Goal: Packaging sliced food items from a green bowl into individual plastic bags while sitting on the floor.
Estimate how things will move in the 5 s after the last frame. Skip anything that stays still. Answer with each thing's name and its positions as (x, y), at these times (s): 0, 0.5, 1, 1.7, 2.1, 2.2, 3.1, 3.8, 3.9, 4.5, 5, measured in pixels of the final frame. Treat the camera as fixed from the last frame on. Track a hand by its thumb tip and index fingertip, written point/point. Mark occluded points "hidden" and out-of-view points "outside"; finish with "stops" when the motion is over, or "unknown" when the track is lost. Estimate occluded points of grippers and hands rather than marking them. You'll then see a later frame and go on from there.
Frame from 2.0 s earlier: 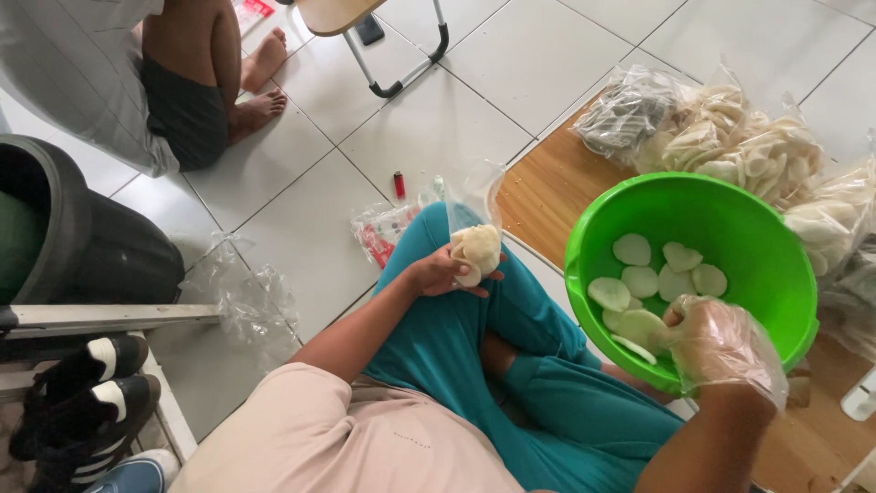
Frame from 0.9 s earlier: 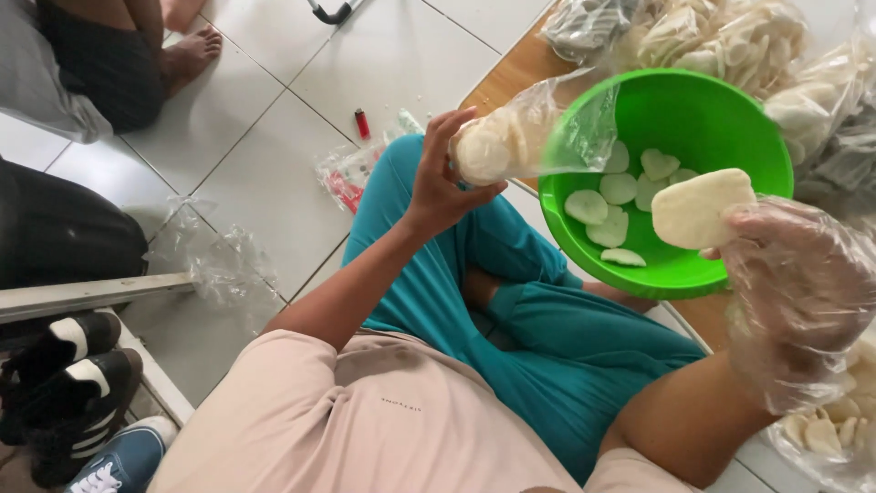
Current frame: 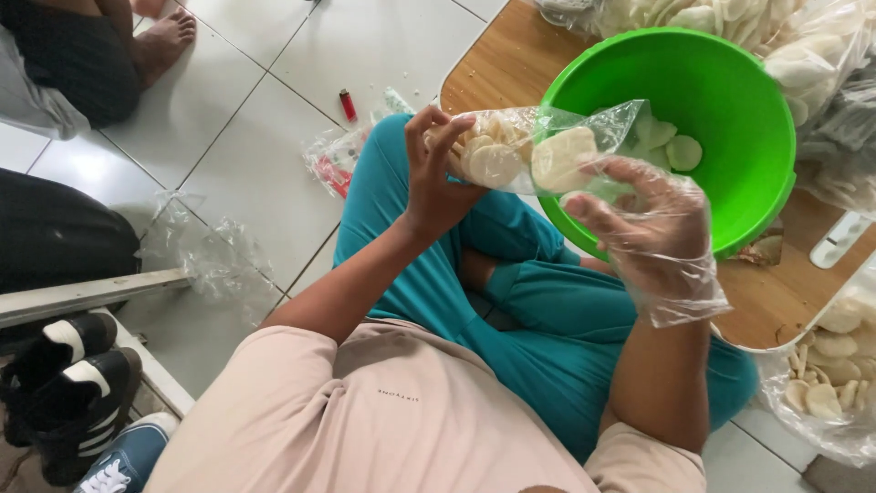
clear plastic bag of white slices: (527, 147) (534, 157) (523, 161) (515, 166) (510, 175) (499, 179) (433, 182) (424, 137) (425, 136) (439, 157) (442, 168)
large oblong white slice: (564, 159) (542, 165) (524, 168) (495, 176) (486, 192) (476, 194) (436, 193) hidden hidden hidden hidden
left hand: (504, 168)/(472, 120) (519, 220)/(488, 133) (520, 209)/(496, 135) (513, 210)/(490, 122) (510, 223)/(493, 135) (502, 234)/(483, 140) (420, 215)/(445, 171) (449, 202)/(432, 131) (447, 199)/(434, 131) (435, 194)/(423, 142) (440, 207)/(432, 151)
right hand: (567, 208)/(588, 169) (561, 190)/(570, 177) (550, 184)/(562, 167) (509, 199)/(531, 170) (512, 193)/(514, 183) (502, 196)/(505, 189) (470, 163)/(464, 154) (416, 101)/(423, 93) (416, 102)/(421, 93) (604, 86)/(627, 63) (639, 119)/(649, 91)

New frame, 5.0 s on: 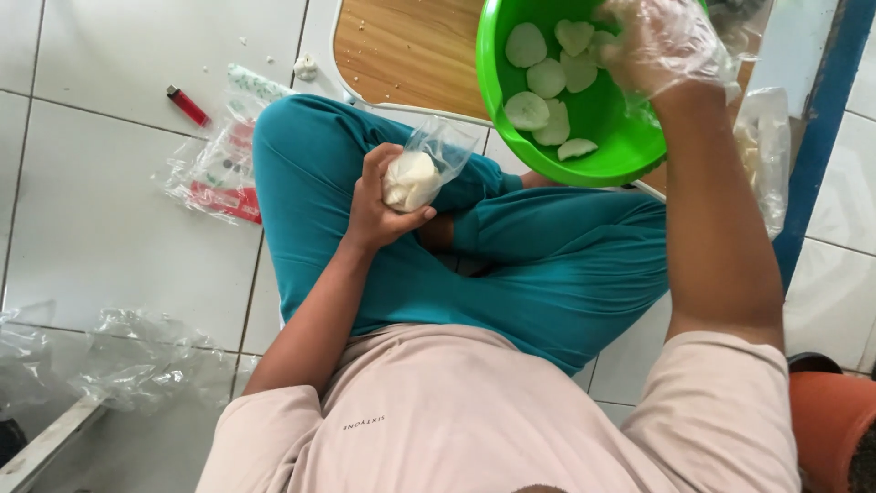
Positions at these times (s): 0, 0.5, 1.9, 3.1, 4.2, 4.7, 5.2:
clear plastic bag of white slices: (422, 168) (423, 170) (448, 180) (614, 152) (590, 154) stops
heart-shaped white slice: (574, 37) (574, 37) (597, 78) (535, 128) (474, 139) stops
left hand: (436, 213)/(400, 152) (431, 213)/(413, 152) (457, 221)/(433, 154) (567, 192)/(578, 113) (561, 198)/(573, 119) (563, 197)/(575, 121) (572, 204)/(585, 119)
right hand: (605, 51)/(607, 14) (578, 64)/(585, 23) (649, 122)/(660, 102) (684, 196)/(689, 178) (604, 185)/(626, 162) (609, 181)/(618, 162) (618, 171)/(622, 160)

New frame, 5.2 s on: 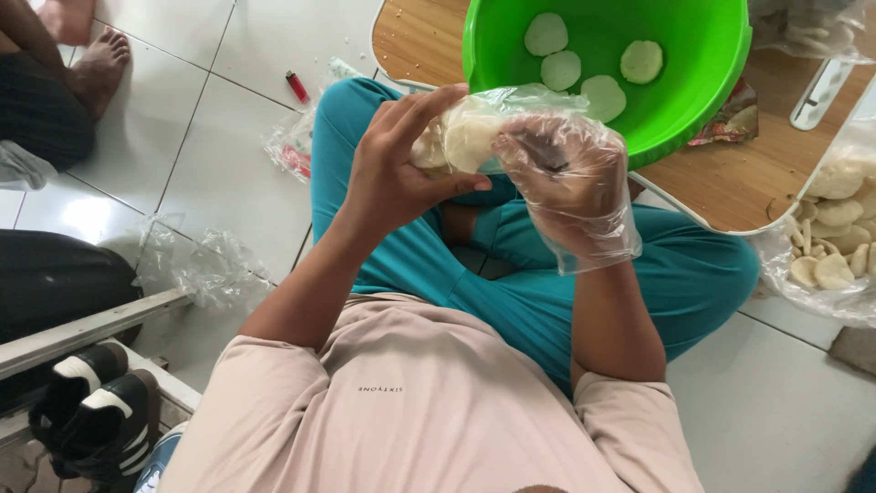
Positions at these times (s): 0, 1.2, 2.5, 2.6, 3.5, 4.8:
clear plastic bag of white slices: (482, 133) (468, 157) (464, 157) (462, 162) (449, 170) (446, 190)
heart-shaped white slice: (469, 142) (450, 166) (442, 158) (449, 162) (448, 162) hidden
left hand: (489, 190)/(464, 94) (484, 205)/(474, 115) (452, 175)/(466, 126) (450, 177)/(469, 134) (456, 214)/(468, 131) (440, 167)/(470, 166)
right hand: (499, 146)/(508, 136) (469, 164)/(479, 159) (463, 183)/(479, 184) (466, 180)/(482, 181) (461, 186)/(459, 157) (484, 207)/(487, 183)

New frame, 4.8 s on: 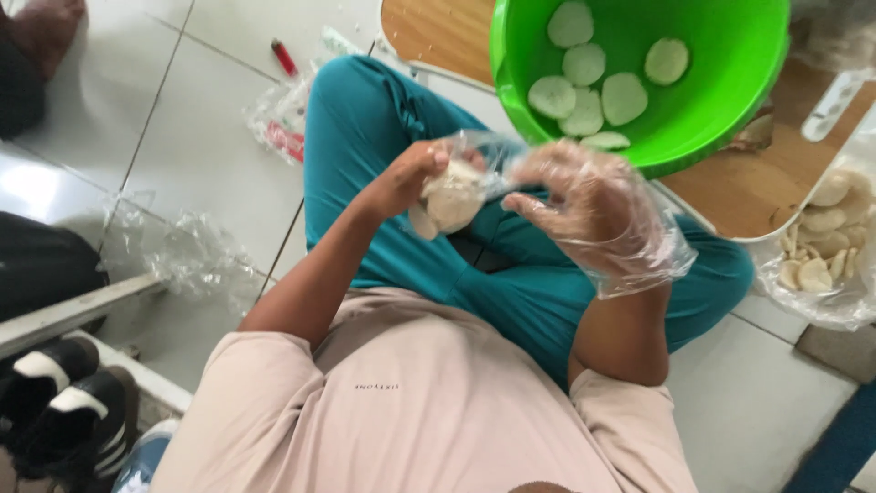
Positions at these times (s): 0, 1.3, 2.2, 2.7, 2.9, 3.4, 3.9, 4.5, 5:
clear plastic bag of white slices: (460, 182) (477, 211) (470, 243) (495, 240) (499, 233) (527, 226) (430, 171) (450, 165) (448, 167)
left hand: (451, 157)/(479, 158) (470, 207)/(475, 207) (479, 239)/(509, 205) (494, 249)/(531, 223) (496, 239)/(525, 219) (490, 282)/(527, 211) (421, 232)/(449, 152) (411, 224)/(447, 140) (432, 247)/(466, 153)
right hand: (505, 202)/(511, 177) (510, 179)/(515, 184) (498, 215)/(487, 170) (526, 190)/(526, 173) (524, 186)/(533, 164) (551, 170)/(559, 160) (482, 198)/(509, 145) (407, 190)/(448, 113) (420, 158)/(431, 163)

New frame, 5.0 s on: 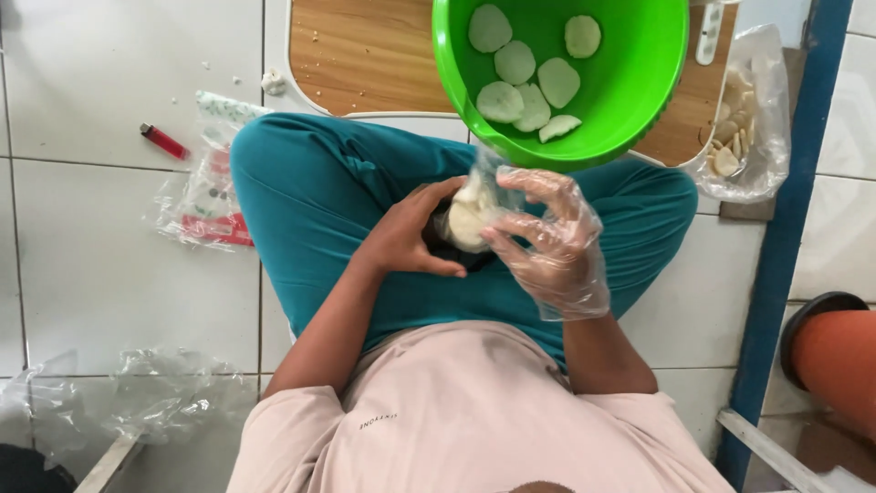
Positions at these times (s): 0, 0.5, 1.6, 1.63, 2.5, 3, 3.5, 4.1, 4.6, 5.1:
clear plastic bag of white slices: (475, 208) (474, 215) (495, 250) (496, 250) (489, 245) (467, 240) (472, 263) (471, 271) (475, 227) (506, 215)
left hand: (466, 279)/(463, 176) (463, 258)/(466, 188) (483, 312)/(484, 230) (483, 313)/(484, 231) (471, 317)/(469, 231) (465, 296)/(448, 223) (463, 301)/(451, 235) (462, 310)/(454, 237) (408, 198)/(459, 187) (429, 183)/(481, 174)
right hand: (478, 225)/(489, 226) (494, 231)/(509, 234) (556, 287)/(568, 250) (558, 284)/(569, 258) (574, 322)/(576, 309) (546, 290)/(564, 255) (520, 259)/(525, 259) (517, 265)/(518, 262) (533, 239)/(546, 244) (580, 232)/(592, 238)

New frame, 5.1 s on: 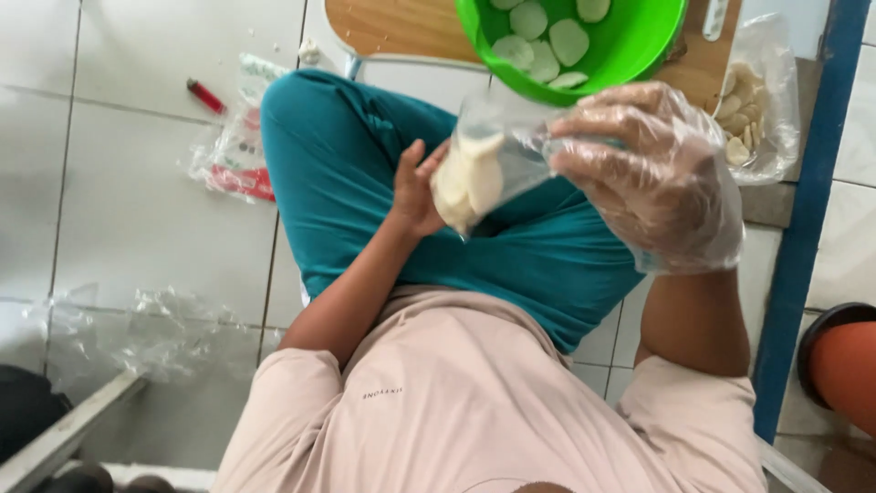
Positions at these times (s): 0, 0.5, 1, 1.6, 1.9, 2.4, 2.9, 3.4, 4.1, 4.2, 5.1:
clear plastic bag of white slices: (486, 164) (512, 169) outside outside outside outside outside (453, 5) (459, 41) (459, 40) (428, 33)
round white slice: (593, 7) (593, 7) (593, 7) (593, 7) (600, 6) (613, 4) (628, 2) (701, 58) (612, 24) (582, 23) (485, 71)
left hand: (419, 146)/(470, 142) (437, 169)/(471, 152) (308, 1)/outside (305, 41)/outside (293, 31)/outside (302, 22)/outside (321, 26)/outside (360, 32)/outside (389, 50)/outside (386, 48)/outside (389, 57)/outside
right hand: (547, 154)/(555, 152) (579, 163)/(590, 159) (645, 167)/(666, 157) (559, 20)/outside (511, 16)/outside (495, 29)/outside (615, 9)/outside (686, 69)/(705, 57) (582, 65)/(597, 28) (549, 63)/(566, 26) (456, 115)/(469, 73)

